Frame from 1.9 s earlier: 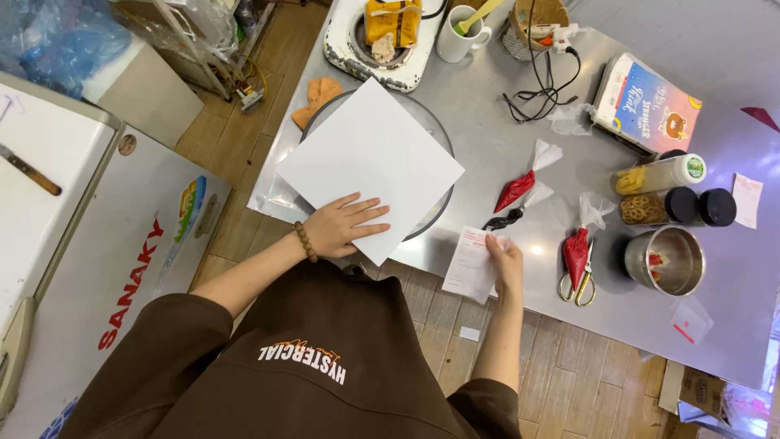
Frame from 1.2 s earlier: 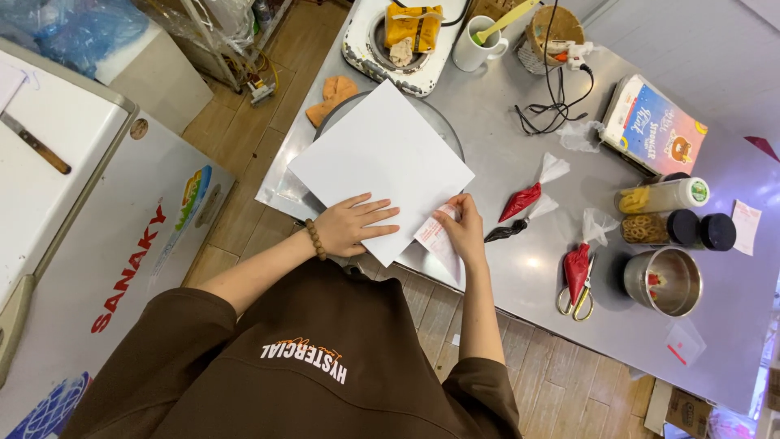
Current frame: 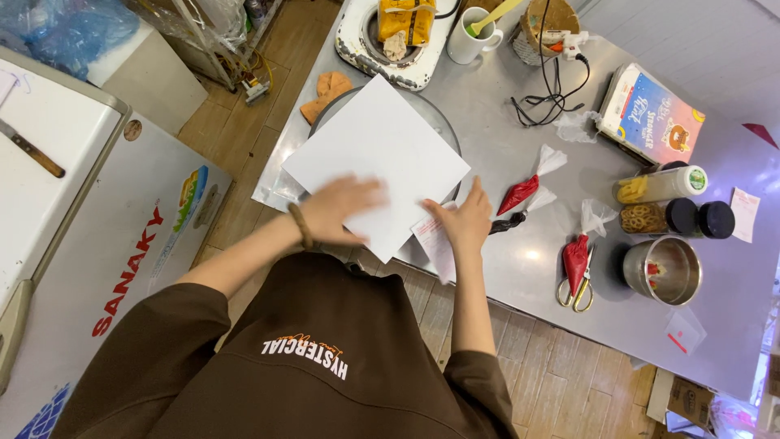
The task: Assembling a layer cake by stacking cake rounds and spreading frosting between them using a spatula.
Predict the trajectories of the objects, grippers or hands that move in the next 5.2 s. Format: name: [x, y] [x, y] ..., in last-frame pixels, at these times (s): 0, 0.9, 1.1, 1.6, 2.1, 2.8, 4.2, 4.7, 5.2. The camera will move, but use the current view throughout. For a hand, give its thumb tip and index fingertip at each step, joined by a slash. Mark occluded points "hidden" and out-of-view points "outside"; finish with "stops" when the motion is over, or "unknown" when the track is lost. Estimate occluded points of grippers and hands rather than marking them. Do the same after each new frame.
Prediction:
square white cake board: [377, 167] [427, 166] [390, 163] [365, 153] [374, 157] [389, 161] hidden hidden hidden
black piping bag: [512, 221] [512, 221] [512, 221] [512, 221] [512, 221] [532, 209] hidden hidden hidden
left hand: [367, 238]/[386, 198] [312, 188]/[310, 186] [294, 186]/[296, 181] [296, 167]/[291, 172] [316, 170]/[296, 175] [339, 177]/[323, 166] outside outside outside
right hand: [428, 203]/[476, 184] [524, 233]/[494, 187] [475, 202]/[447, 176] [425, 183]/[427, 181] [428, 194]/[447, 180] [510, 224]/[528, 201] unknown

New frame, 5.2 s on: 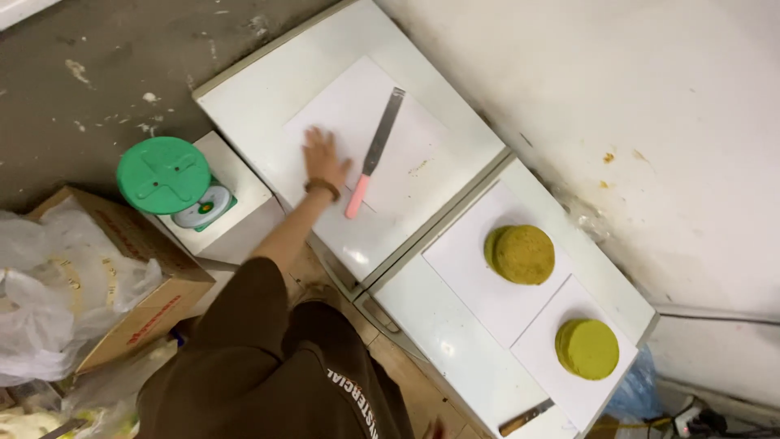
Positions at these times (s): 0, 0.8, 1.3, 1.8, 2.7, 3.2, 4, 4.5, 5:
square white cake board: [363, 137] [405, 127] [645, 184] [622, 178] [590, 187] [590, 187] [590, 187] [590, 187] hidden
pink-handled long cake knife: [375, 151] [426, 178] [463, 327] [446, 352] [494, 290] [523, 312] stops
chest freezer lid: [351, 140] [351, 140] [351, 140] [351, 140] [289, 132] outside [528, 62] [528, 62] [596, 187]
steel mixing bowl of frosting: hidden hidden hidden hidden hidden hidden [337, 188] [392, 218] outside
left hand: [353, 164]/[331, 132] [336, 151]/[339, 146] [523, 176]/[518, 167] [499, 182]/[495, 166] [286, 282]/[281, 271] [418, 83]/[459, 81] [247, 311]/[251, 294] [282, 239]/[301, 231] [631, 265]/[663, 226]

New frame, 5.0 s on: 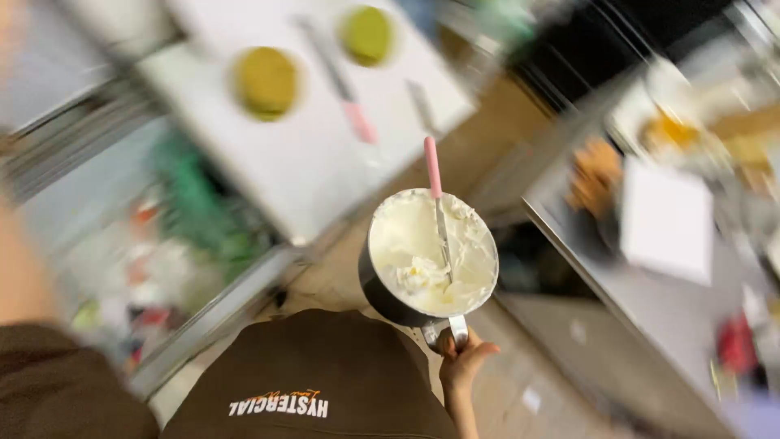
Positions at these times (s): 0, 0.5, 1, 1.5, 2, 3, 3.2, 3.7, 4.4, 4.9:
square white cake board: [667, 222] [667, 222] [667, 222] [655, 224] [645, 229] [676, 233] [669, 230] [710, 231] [717, 237] [717, 237]
round metal turntable: hidden [635, 237] [635, 237] [635, 237] [625, 233] [642, 235] [637, 234] [668, 231] stops
steel mixing bowl of frosting: [429, 259] outside [633, 405] [697, 365] [707, 332] outside outside outside [763, 326] [761, 325]
pink-handled icing spatula: [439, 207] [439, 207] [439, 207] [439, 207] [439, 207] outside outside outside [741, 403] [769, 382]
left hand: [178, 43]/outside [334, 240]/[329, 212] [456, 245]/[440, 223] [573, 229]/[556, 210] [565, 221]/[551, 197] [598, 212]/[608, 192] [597, 209]/[608, 189] [657, 276]/[656, 275] [677, 350]/[659, 342] [678, 349]/[664, 342]
right hand: [497, 350]/[454, 349] outside unknown

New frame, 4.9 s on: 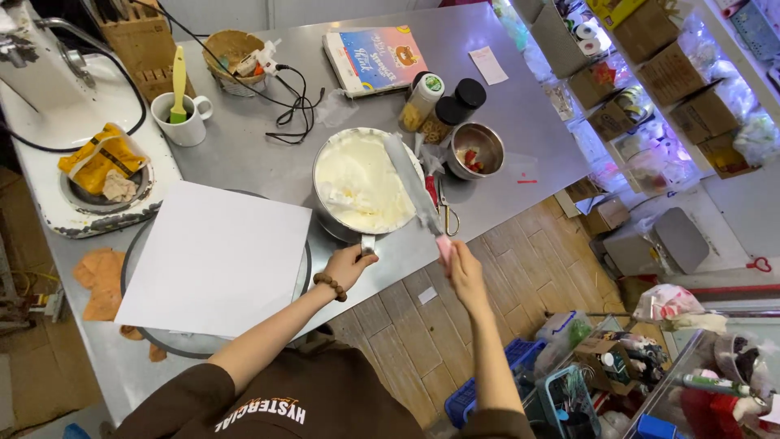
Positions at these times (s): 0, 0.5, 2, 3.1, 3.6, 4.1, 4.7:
square white cake board: [217, 260] [217, 260] [217, 260] [217, 260] [235, 262] [233, 268] [223, 270]
round metal turntable: [216, 272] [216, 272] [216, 272] [216, 272] [232, 270] [232, 269] [223, 272]
pink-handled icing spatula: [422, 205] [454, 248] [457, 290] [468, 234] [400, 221] [310, 266] [268, 279]
left hand: [376, 258]/[369, 259] [376, 254]/[367, 258] [374, 251]/[357, 242] [396, 110]/[395, 95] [262, 286]/[239, 266] [225, 326]/[174, 300] [215, 326]/[167, 295]
right hand: [454, 250]/[446, 250] [489, 277]/[485, 290] [466, 338]/[475, 326] [508, 272]/[499, 241] [439, 234]/[418, 214] [375, 279]/[355, 265] [326, 285]/[304, 274]

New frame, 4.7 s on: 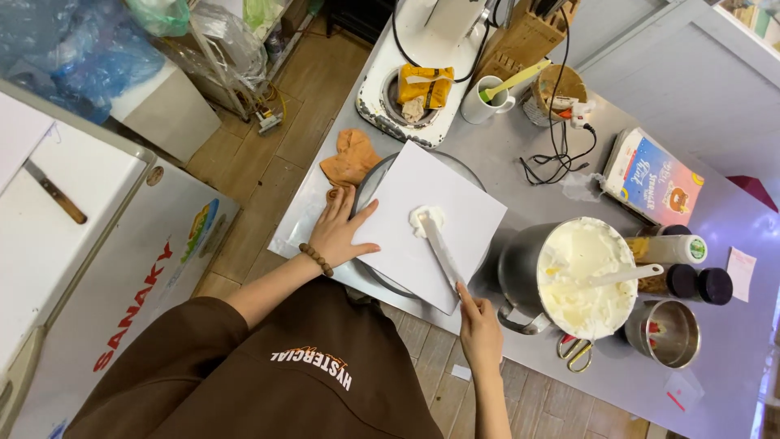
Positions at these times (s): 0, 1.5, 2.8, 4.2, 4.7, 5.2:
round metal turntable: [417, 223] [420, 220] [427, 242] stops
pink-handled icing spatula: [446, 262] [560, 319] [518, 387] hidden hidden [402, 251]
left hand: [378, 250]/[376, 202] [374, 243]/[378, 195] [421, 337]/[445, 307] outside outside outside
right hand: [466, 305]/[462, 282] [528, 366]/[545, 352] [513, 413]/[486, 399] unknown

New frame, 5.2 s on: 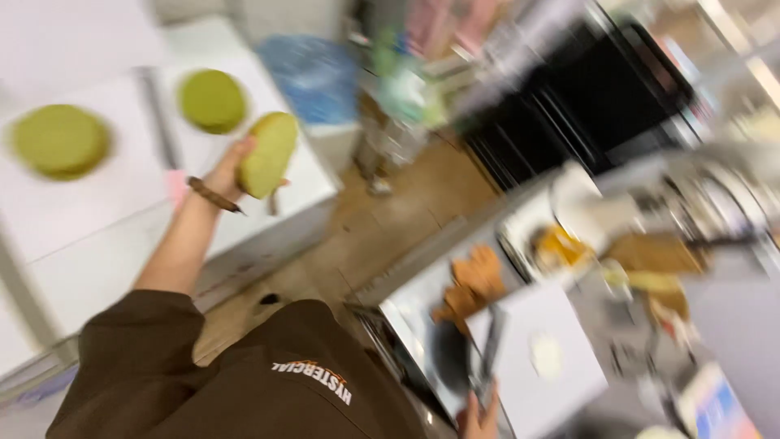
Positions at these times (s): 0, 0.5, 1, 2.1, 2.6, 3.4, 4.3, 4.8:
square white cake board: [539, 360] [539, 360] [539, 360] [541, 350] [527, 347] [517, 353] [533, 358] [533, 358]
round metal turntable: [551, 377] [551, 377] [551, 377] [543, 365] [527, 358] [521, 355] [533, 355] [533, 355]
pink-handled icing spatula: [487, 360] outside outside outside outside outside [548, 298] [508, 284]
round green cake layer: [268, 154] [565, 363] [557, 363] stops
yellow-green pastry brush: [670, 288] [670, 288] [670, 288] [670, 288] [670, 288] [670, 288] [670, 288] [652, 284]
left hand: [249, 140]/[276, 130] [555, 397]/[593, 356] [525, 410]/[574, 390] [517, 368]/[555, 323] [481, 366]/[494, 313] [498, 336]/[497, 289] [524, 341]/[518, 332] [490, 333]/[480, 334]
right hand: [472, 396]/[494, 383] outside outside outside outside outside [638, 301]/[643, 299] [648, 278]/[654, 282]

